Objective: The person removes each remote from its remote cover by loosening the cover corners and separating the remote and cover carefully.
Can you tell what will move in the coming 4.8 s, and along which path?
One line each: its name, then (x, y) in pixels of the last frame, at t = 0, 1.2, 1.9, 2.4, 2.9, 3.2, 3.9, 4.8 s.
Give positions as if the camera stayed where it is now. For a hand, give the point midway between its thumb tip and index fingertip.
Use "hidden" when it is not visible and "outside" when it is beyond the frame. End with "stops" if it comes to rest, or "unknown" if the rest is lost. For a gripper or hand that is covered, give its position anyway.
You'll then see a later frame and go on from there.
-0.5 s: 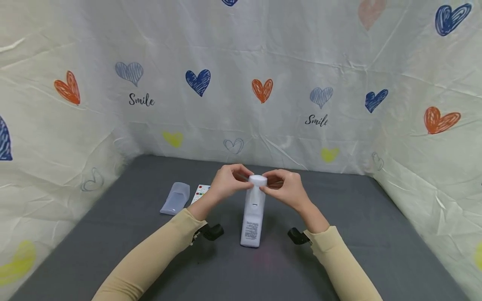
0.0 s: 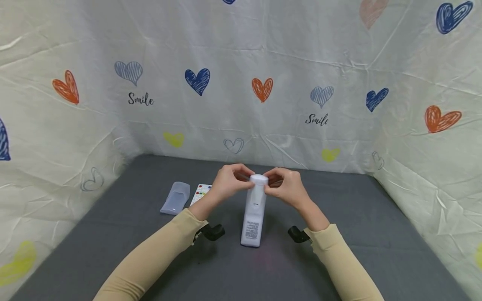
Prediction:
white remote control: (255, 210) (254, 211) (256, 213) (258, 213) (256, 213) (259, 211) (266, 203) (266, 203)
translucent silicone remote cover: (255, 212) (254, 213) (256, 213) (258, 214) (256, 215) (259, 212) (266, 204) (266, 205)
left hand: (241, 178) (240, 180) (241, 180) (240, 181) (239, 179) (241, 177) (246, 165) (245, 175)
right hand: (249, 181) (252, 178) (254, 178) (254, 178) (254, 179) (256, 177) (263, 168) (262, 176)

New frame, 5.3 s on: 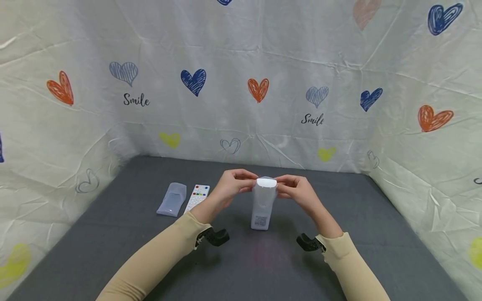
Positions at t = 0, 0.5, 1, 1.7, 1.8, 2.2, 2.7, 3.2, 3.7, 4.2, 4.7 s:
translucent silicone remote cover: (263, 207) (263, 210) (263, 211) (261, 217) stops
left hand: (243, 179) (243, 187) (242, 192) (241, 201) (241, 201) (240, 203) (239, 210) stops
right hand: (259, 183) (261, 190) (260, 194) (258, 203) (258, 203) (257, 205) (256, 210) (256, 212) (255, 215) (255, 209) (256, 191)

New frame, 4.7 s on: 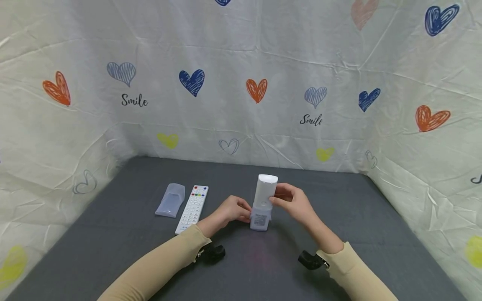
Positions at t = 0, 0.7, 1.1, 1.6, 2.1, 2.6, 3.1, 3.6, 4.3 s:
white remote control: (263, 203) (264, 202) (267, 199) (272, 196) (272, 195) (274, 194) stops
right hand: (255, 192) (254, 182) (259, 178) (268, 172) (269, 170) (272, 169) stops

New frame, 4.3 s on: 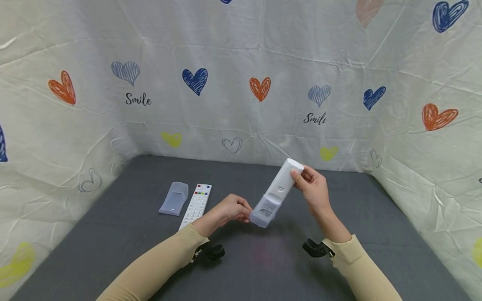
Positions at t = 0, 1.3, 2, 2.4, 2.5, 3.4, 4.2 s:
white remote control: (279, 190) (282, 193) (284, 205) (281, 209) (281, 209) stops
translucent silicone remote cover: (265, 211) (261, 204) (258, 197) (256, 194) (256, 194) (254, 194) (252, 192)
left hand: (238, 212) (235, 198) (231, 190) (230, 186) (230, 185) (227, 184) (225, 182)
right hand: (277, 168) (287, 185) (285, 199) (281, 207) (280, 209) (278, 212) (282, 214)

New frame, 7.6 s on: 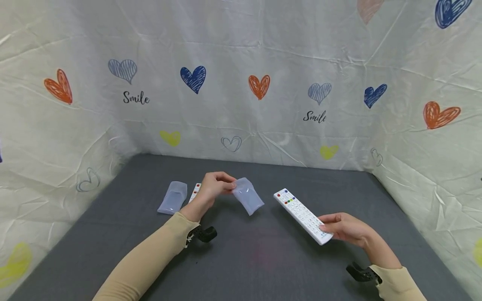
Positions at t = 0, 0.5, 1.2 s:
white remote control: (302, 216) (292, 212) (283, 213)
translucent silicone remote cover: (248, 196) (248, 210) (249, 210)
left hand: (222, 182) (230, 191) (233, 193)
right hand: (299, 221) (285, 219) (274, 223)

